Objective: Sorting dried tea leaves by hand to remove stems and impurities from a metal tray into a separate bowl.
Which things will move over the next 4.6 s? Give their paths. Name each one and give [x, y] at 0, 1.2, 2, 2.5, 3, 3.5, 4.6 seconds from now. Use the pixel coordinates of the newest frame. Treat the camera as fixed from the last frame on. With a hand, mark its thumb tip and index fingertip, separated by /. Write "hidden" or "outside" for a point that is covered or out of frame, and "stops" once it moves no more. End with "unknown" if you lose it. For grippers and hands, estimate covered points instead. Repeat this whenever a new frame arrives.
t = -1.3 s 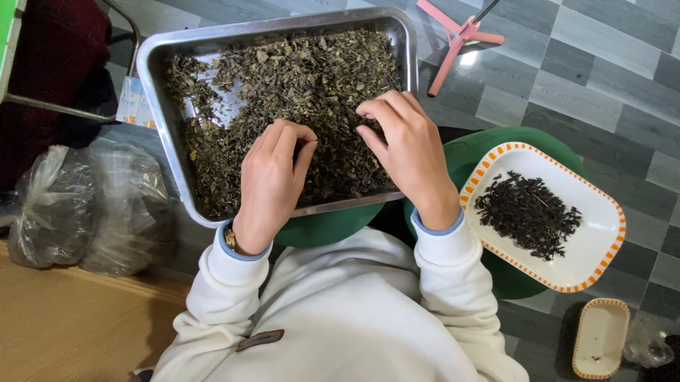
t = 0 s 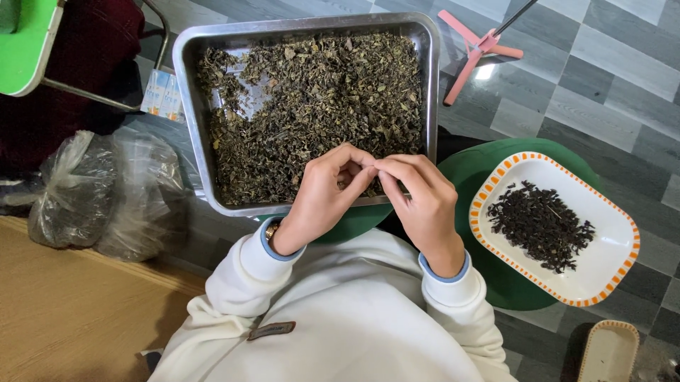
small dark tea stem: [375, 167] [579, 223] hidden hidden hidden hidden hidden
small dark tea stem: hidden hidden hidden [379, 198] [530, 216] hidden hidden
left hand: [371, 168]/[375, 169] [280, 115]/[274, 109] [301, 146]/[306, 148] [373, 199]/[375, 197] [352, 177]/[341, 180] [353, 152]/[348, 146] [329, 162]/[332, 154]
right hand: [384, 163]/[375, 163] [583, 231]/[579, 228] [476, 212]/[475, 212] [383, 193]/[381, 195] [538, 221]/[534, 216] [512, 303]/[484, 301] [506, 302]/[482, 273]

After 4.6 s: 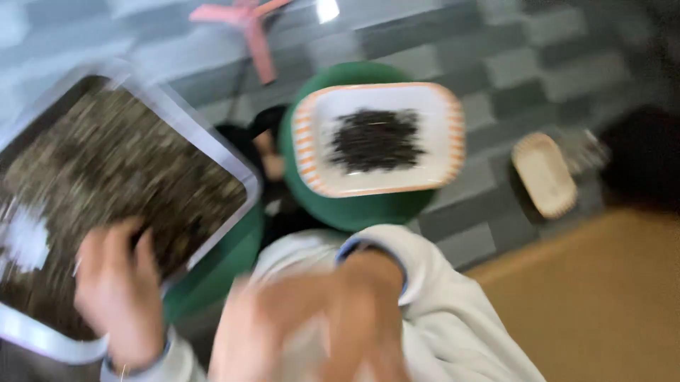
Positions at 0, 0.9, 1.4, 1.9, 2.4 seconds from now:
small dark tea stem: hidden [106, 248] [143, 216] [371, 138] hidden
left hand: [144, 231]/[138, 223] [106, 249]/[86, 253] [86, 246]/[67, 253] [120, 220]/[35, 176] [135, 214]/[93, 177]
right hand: [270, 274]/[259, 254] [112, 240]/[100, 244] [149, 211]/[145, 214] [371, 140]/[369, 137] [335, 153]/[334, 148]

